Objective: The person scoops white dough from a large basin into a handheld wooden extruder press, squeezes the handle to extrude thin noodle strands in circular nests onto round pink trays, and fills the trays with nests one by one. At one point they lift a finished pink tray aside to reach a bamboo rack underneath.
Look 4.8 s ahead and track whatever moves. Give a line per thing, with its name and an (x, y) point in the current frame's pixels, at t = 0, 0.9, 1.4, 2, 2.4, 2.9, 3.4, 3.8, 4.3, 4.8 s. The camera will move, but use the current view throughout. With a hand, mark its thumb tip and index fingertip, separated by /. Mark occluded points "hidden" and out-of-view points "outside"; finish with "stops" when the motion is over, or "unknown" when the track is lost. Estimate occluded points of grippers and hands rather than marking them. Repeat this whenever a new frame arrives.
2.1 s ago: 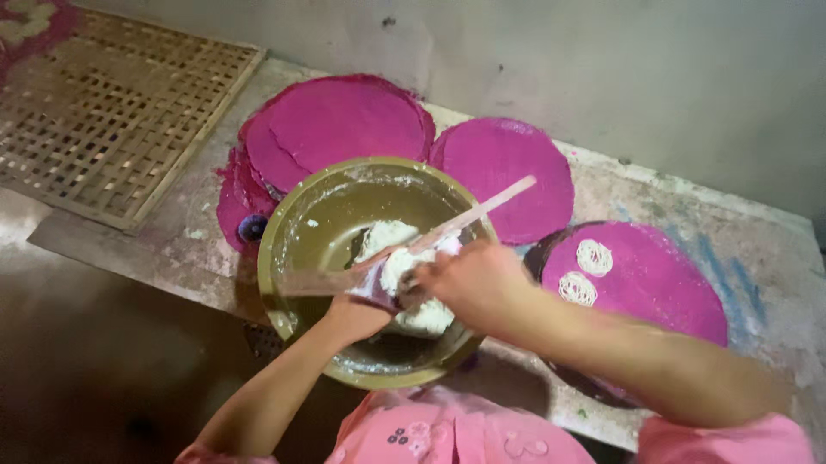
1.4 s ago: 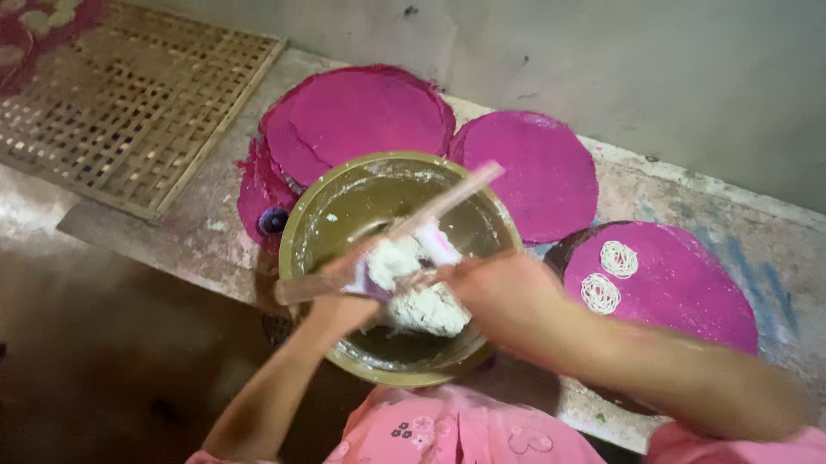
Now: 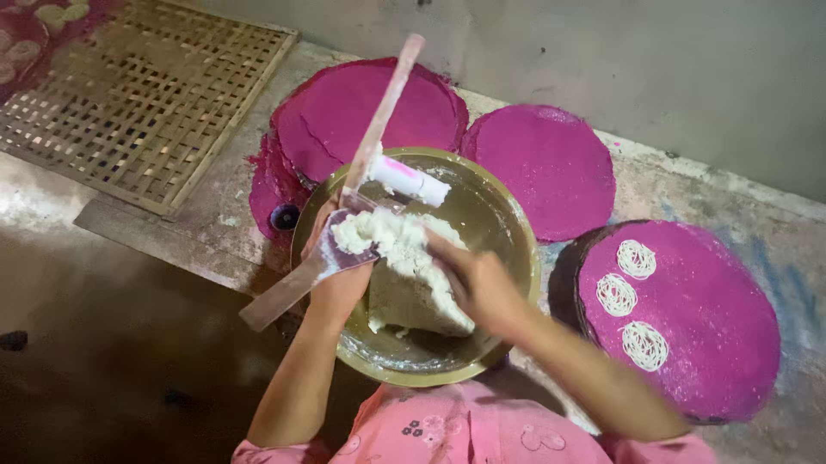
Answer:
wooden noodle press: (351, 226) (340, 204) (585, 345) (724, 376) outside (799, 391) (765, 395) (730, 380) (745, 377) (741, 370)
flat metal dough scraper: (445, 268) (447, 292) stops
round bamboo tray with pink liner: (674, 320) (674, 320) (674, 320) (674, 320) (638, 314) (643, 329) (674, 336) stops
left hand: (373, 226)/(354, 201) (363, 238)/(363, 228) (576, 368)/(565, 337) (686, 383)/(670, 337) (568, 349)/(552, 313) (589, 275)/(580, 254) (675, 295)/(695, 283) (638, 277)/(653, 279) (653, 273)/(669, 278) (637, 303)/(654, 339)
right hand: (442, 276)/(418, 229) (441, 266)/(452, 207) (701, 387)/(726, 319) outside/(718, 406) outside/(825, 421) outside/(772, 419) outside/(764, 459) (790, 414)/outside (799, 411)/outside (800, 411)/(774, 446)

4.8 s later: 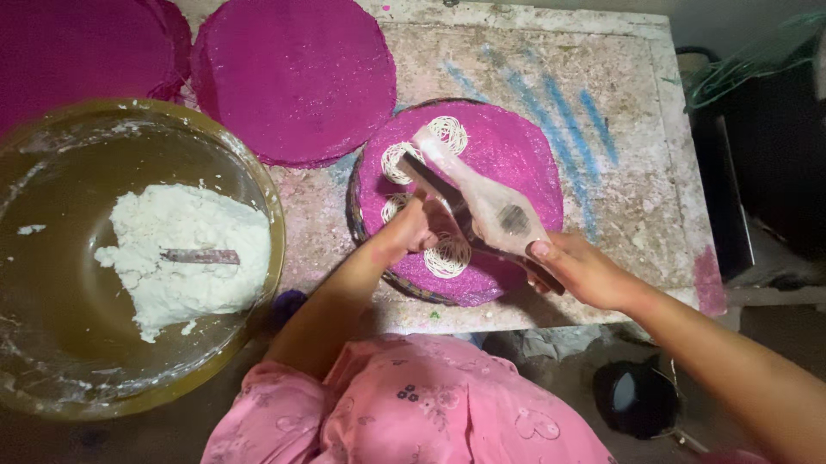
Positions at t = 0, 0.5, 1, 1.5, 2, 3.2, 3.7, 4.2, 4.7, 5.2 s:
wooden noodle press: (497, 219) (515, 205) (481, 175) (477, 174) (502, 165) (518, 238) (530, 230) (544, 218) (573, 212) (550, 198)
left hand: (421, 182)/(452, 209) (426, 214)/(420, 171) (366, 88)/(404, 106) (365, 88)/(400, 107) (435, 106)/(467, 123) (417, 146)/(443, 174) (433, 141)/(452, 170) (489, 188)/(512, 224) (482, 159)/(510, 165) (470, 109)/(488, 139)
right hand: (537, 241)/(534, 276) (558, 234)/(529, 264) (520, 193)/(522, 233) (515, 191)/(525, 235) (540, 184)/(546, 219) (557, 254)/(557, 287) (571, 247)/(576, 278) (584, 244)/(585, 271) (609, 242)/(600, 280) (588, 215)/(584, 238)

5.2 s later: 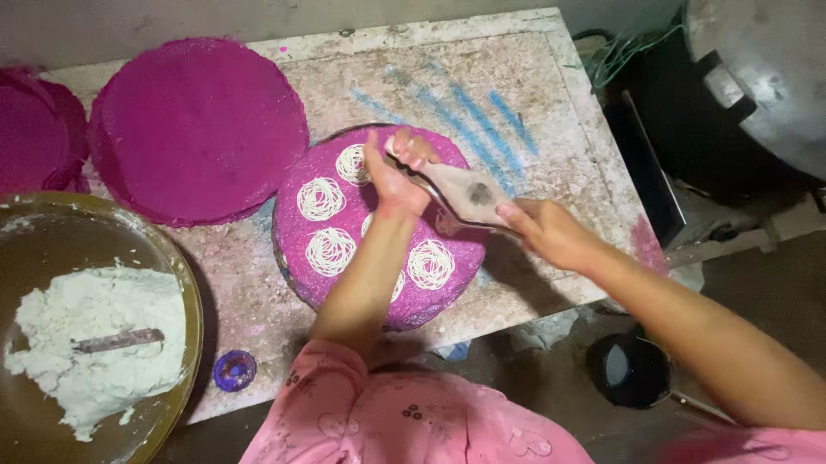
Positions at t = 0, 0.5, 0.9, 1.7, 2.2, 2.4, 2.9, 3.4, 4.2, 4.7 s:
wooden noodle press: (467, 196) (481, 187) (487, 175) (471, 165) outside outside (53, 368) outside outside (4, 353)
flat metal dough scraper: (119, 340) (119, 340) (119, 340) (119, 340) (119, 340) (119, 340) (104, 320) (90, 301) (104, 376) outside
left hand: (372, 126)/(396, 151) (387, 130)/(406, 151) (434, 148)/(464, 181) (411, 198)/(402, 161) outside outside (72, 413)/(102, 397) outside outside (36, 372)/outside
right hand: (503, 206)/(510, 228) (516, 198)/(520, 212) (525, 192)/(532, 209) (507, 219)/(512, 206) outside/(288, 417) outside/(214, 441) (15, 269)/outside (124, 297)/(135, 285) (141, 375)/(148, 358) (32, 349)/(48, 326)

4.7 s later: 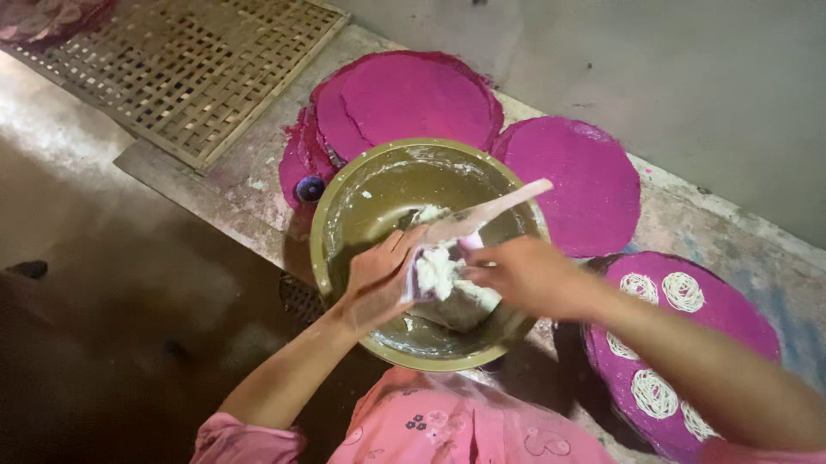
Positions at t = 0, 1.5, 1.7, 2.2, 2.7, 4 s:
wooden noodle press: (426, 262) (379, 232) (404, 245) (394, 240) (360, 216) (603, 357)
flat metal dough scraper: (462, 268) (467, 243) (436, 253) (437, 246) (384, 199) (470, 284)
left hand: (423, 284)/(418, 233) (399, 245)/(392, 215) (418, 263)/(421, 235) (405, 252)/(391, 209) (379, 230)/(362, 203) (559, 392)/(566, 330)
right hand: (477, 283)/(476, 272) (548, 271)/(514, 241) (502, 275)/(460, 243) (527, 278)/(491, 249) (472, 251)/(438, 211) (745, 371)/(727, 279)

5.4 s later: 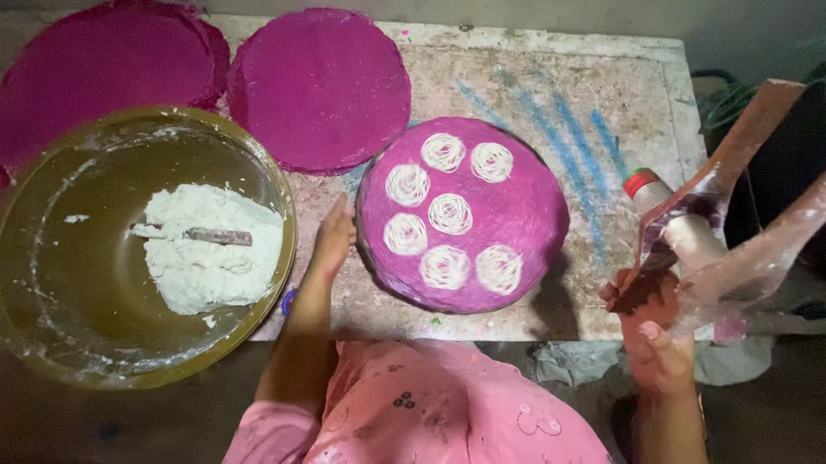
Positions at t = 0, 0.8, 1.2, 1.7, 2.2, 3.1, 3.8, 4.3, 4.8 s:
wooden noodle press: (703, 251) (571, 236) (528, 262) (496, 225) (499, 223) (537, 199) (535, 278) (530, 282) (554, 276)
left hand: (353, 203)/(347, 183) (375, 189)/(361, 162) (444, 172)/(480, 150) (411, 150)/(423, 149) (411, 144)/(423, 151) (452, 236)/(453, 199) (452, 176)/(474, 198) (453, 179)/(472, 200) (502, 202)/(528, 229)
right hand: (645, 329)/(646, 272) (607, 310)/(558, 277) (594, 278)/(555, 299) (540, 241)/(534, 291) (540, 241)/(542, 295) (576, 232)/(561, 266) (583, 312)/(575, 356) (575, 314)/(574, 365) (598, 314)/(597, 353)

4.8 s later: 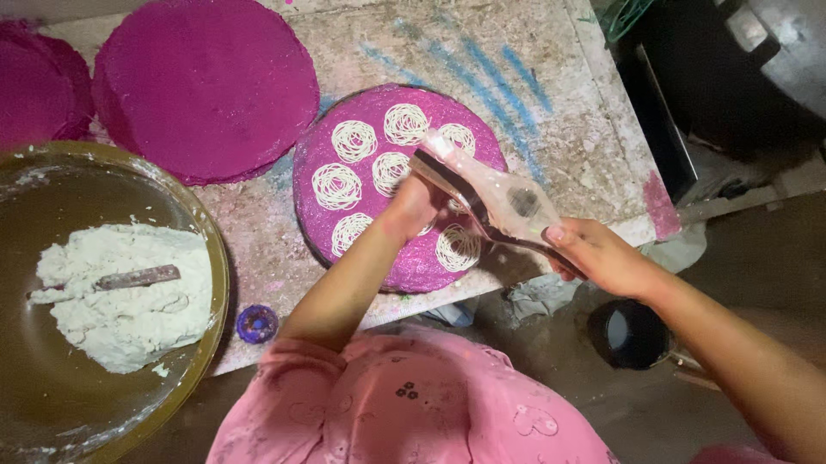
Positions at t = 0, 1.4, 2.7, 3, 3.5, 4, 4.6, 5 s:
wooden noodle press: (503, 206) (339, 240) (482, 172) (573, 195) (543, 201) (586, 216) stops
round bamboo tray with pink liner: (400, 189) (400, 189) (400, 189) (400, 189) (402, 181) (400, 182) (468, 100) (539, 35)
left hand: (436, 147)/(468, 168) (309, 164)/(339, 185) (357, 257)/(344, 221) (285, 246)/(276, 220) (298, 201)/(287, 186) (289, 128)/(282, 127) (254, 131)/(276, 128) (277, 168)/(285, 160)
right hand: (550, 229)/(558, 267) (470, 233)/(494, 266) (539, 219)/(516, 233) (566, 232)/(587, 239) (549, 220)/(576, 208) (482, 214)/(470, 205) (523, 174)/(522, 157) (554, 74)/(589, 71)

